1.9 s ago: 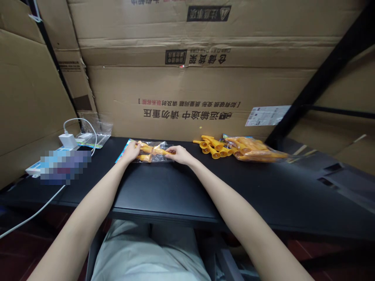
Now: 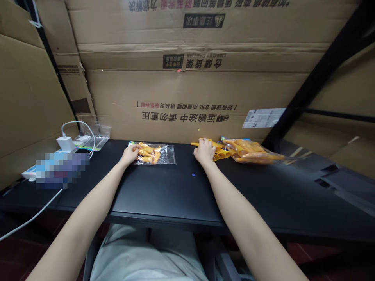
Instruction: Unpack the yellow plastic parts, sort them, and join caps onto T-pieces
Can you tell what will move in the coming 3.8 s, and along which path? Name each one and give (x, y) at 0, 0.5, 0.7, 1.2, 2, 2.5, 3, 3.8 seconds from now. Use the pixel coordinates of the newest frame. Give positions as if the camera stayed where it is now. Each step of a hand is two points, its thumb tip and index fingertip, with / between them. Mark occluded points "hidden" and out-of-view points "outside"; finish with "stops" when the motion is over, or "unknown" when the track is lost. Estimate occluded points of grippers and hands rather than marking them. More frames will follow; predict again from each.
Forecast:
yellow plastic T-piece: hidden hidden hidden (204, 138) (173, 150) (172, 158) (170, 155) (166, 153)
right hand: (198, 148)/(198, 140) (203, 147)/(206, 143) (204, 147)/(206, 144) (200, 138)/(203, 131) (172, 154)/(168, 145) (179, 157)/(177, 156) (179, 156)/(177, 156) (173, 157)/(172, 156)

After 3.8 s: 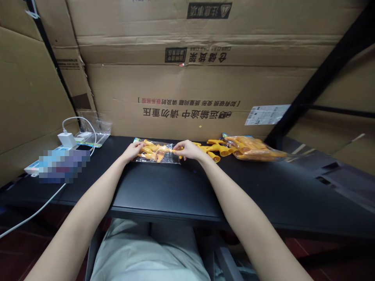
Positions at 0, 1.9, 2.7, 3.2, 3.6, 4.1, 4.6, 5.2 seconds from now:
clear plastic bag with colorful header: (156, 151) (155, 154) (147, 151) (154, 160) (160, 161) (160, 163) (158, 165) (157, 168)
yellow plastic T-piece: (168, 150) (159, 153) hidden hidden hidden hidden hidden hidden
right hand: (174, 154)/(173, 153) (165, 153)/(167, 154) (164, 153)/(167, 155) (174, 145)/(177, 151) (174, 149)/(173, 150) (173, 148)/(176, 147) (171, 149)/(174, 148) (173, 152)/(174, 150)

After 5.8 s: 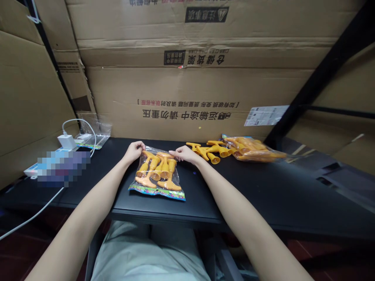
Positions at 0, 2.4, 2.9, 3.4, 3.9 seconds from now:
clear plastic bag with colorful header: (158, 173) (251, 141) stops
left hand: (141, 150)/(145, 150) (136, 147)/(136, 143) (137, 148)/(137, 144) (126, 147)/(120, 141) (120, 147)/(112, 145)
right hand: (167, 153)/(176, 158) (265, 131)/(274, 114) (199, 134)/(196, 125) (186, 153)/(184, 153) (186, 153)/(183, 152)

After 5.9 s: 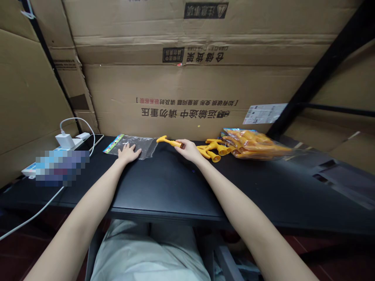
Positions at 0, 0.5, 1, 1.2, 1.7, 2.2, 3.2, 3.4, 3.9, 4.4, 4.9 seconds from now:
clear plastic bag with colorful header: (131, 146) (134, 146) (135, 147) (140, 146) (149, 150) (162, 151) (164, 154) (162, 154) (148, 145) (149, 146) (157, 151)
yellow plastic T-piece: (170, 142) (163, 153) (163, 150) (162, 150) (155, 155) (154, 153) (152, 158) (150, 157) (138, 150) (140, 151) (147, 154)
yellow plastic T-piece: hidden (202, 150) (202, 150) (202, 150) (202, 150) (202, 150) (202, 150) (202, 150) (201, 149) (195, 144) (170, 149)
left hand: (141, 149)/(135, 146) (148, 151)/(143, 150) (150, 154)/(151, 155) (154, 155)/(157, 153) (132, 141)/(130, 138) (133, 143)/(137, 144) (145, 151)/(148, 151) (142, 150)/(144, 151) (127, 147)/(130, 146) (130, 146)/(133, 146) (138, 149)/(141, 148)
right hand: (175, 147)/(174, 141) (171, 157)/(169, 150) (169, 156)/(167, 150) (166, 155)/(165, 149) (162, 160)/(161, 154) (163, 159)/(161, 153) (160, 161)/(158, 156) (164, 153)/(162, 151) (204, 147)/(204, 145) (198, 146)/(193, 145) (171, 152)/(171, 154)

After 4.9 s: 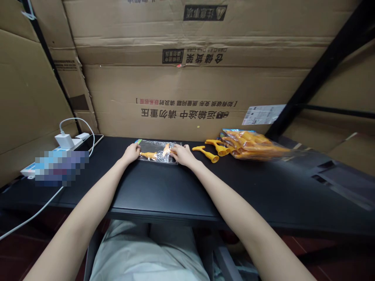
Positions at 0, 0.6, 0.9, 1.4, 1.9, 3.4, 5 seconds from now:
clear plastic bag with colorful header: (156, 151) (158, 152) (159, 153) (163, 154) (163, 154) (149, 149) (156, 157)
yellow plastic T-piece: (147, 155) (148, 155) (150, 156) (154, 158) (154, 158) (140, 155) (149, 162)
yellow plastic T-piece: (170, 150) (173, 152) (162, 149) (159, 148) (158, 147) (142, 144) (151, 152)
yellow plastic T-piece: (208, 155) (208, 155) (208, 155) (208, 155) (208, 155) (183, 151) (165, 151)
left hand: (138, 149)/(141, 149) (139, 149)/(142, 149) (142, 150)/(144, 150) (146, 151)/(150, 151) (146, 151)/(151, 150) (130, 150)/(135, 149) (150, 154)/(147, 146)
right hand: (171, 152)/(171, 155) (182, 158)/(182, 154) (171, 155)/(171, 154) (165, 154)/(165, 151) (164, 153)/(164, 145) (188, 152)/(184, 151) (169, 153)/(168, 154)

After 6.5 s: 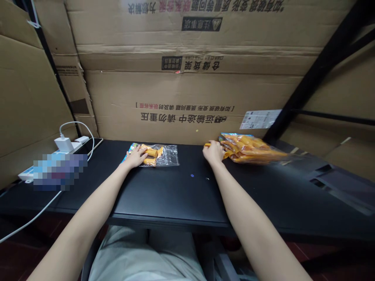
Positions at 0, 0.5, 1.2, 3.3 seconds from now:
yellow plastic T-piece: (216, 149) (202, 151) (183, 152) (158, 156)
right hand: (206, 147)/(206, 143) (207, 148)/(204, 148) (186, 155)/(184, 151) (172, 154)/(172, 152)

